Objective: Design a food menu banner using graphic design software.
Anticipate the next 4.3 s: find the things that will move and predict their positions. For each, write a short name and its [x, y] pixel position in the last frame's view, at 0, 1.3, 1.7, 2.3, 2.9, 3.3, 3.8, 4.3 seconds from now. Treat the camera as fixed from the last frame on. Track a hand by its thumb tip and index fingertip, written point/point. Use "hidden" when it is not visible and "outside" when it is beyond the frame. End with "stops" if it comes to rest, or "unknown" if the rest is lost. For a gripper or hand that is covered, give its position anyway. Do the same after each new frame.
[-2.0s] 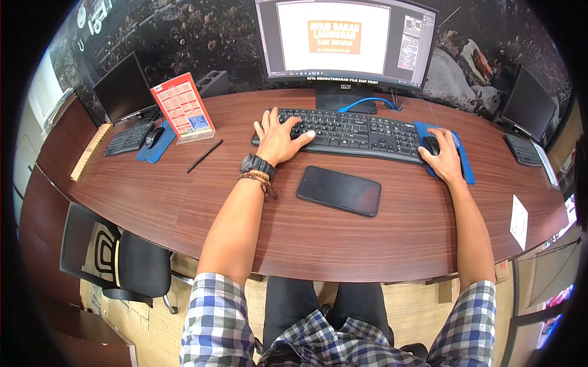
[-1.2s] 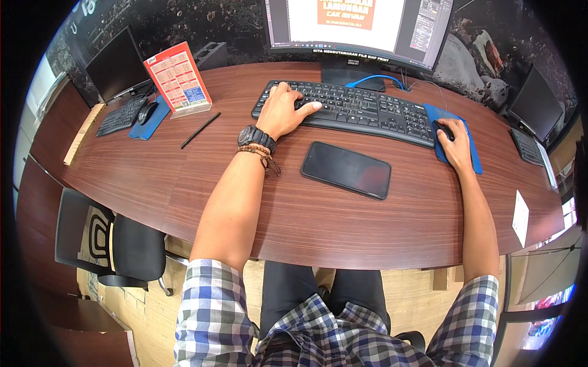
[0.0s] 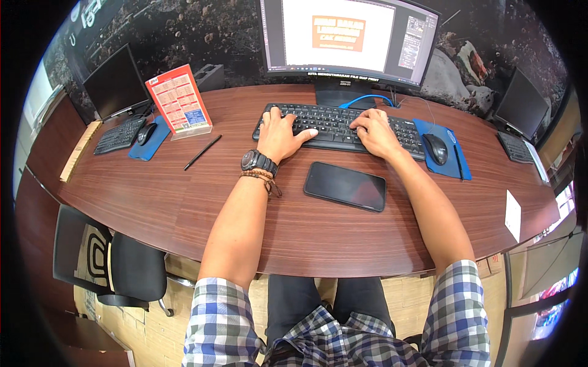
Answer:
left hand: [313, 133]/[291, 118] [305, 129]/[294, 118] [308, 130]/[296, 119] [308, 130]/[294, 119] [308, 132]/[291, 120] [309, 134]/[286, 122] [309, 132]/[298, 130] [299, 134]/[270, 117]
right hand: [361, 129]/[354, 127] [364, 130]/[352, 128] [364, 124]/[365, 118] [371, 121]/[367, 119] [362, 125]/[361, 124] [369, 125]/[370, 124] [424, 134]/[427, 129] [429, 143]/[431, 131]

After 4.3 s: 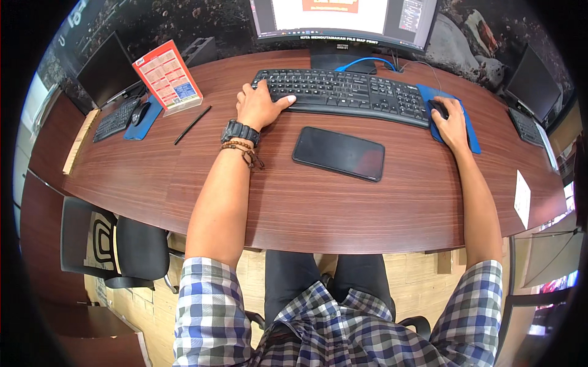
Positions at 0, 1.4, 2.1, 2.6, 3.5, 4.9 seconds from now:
left hand: [292, 100]/[262, 84] [292, 101]/[263, 89] [306, 95]/[286, 78] [296, 102]/[290, 95] [294, 101]/[272, 82] [301, 102]/[271, 80]

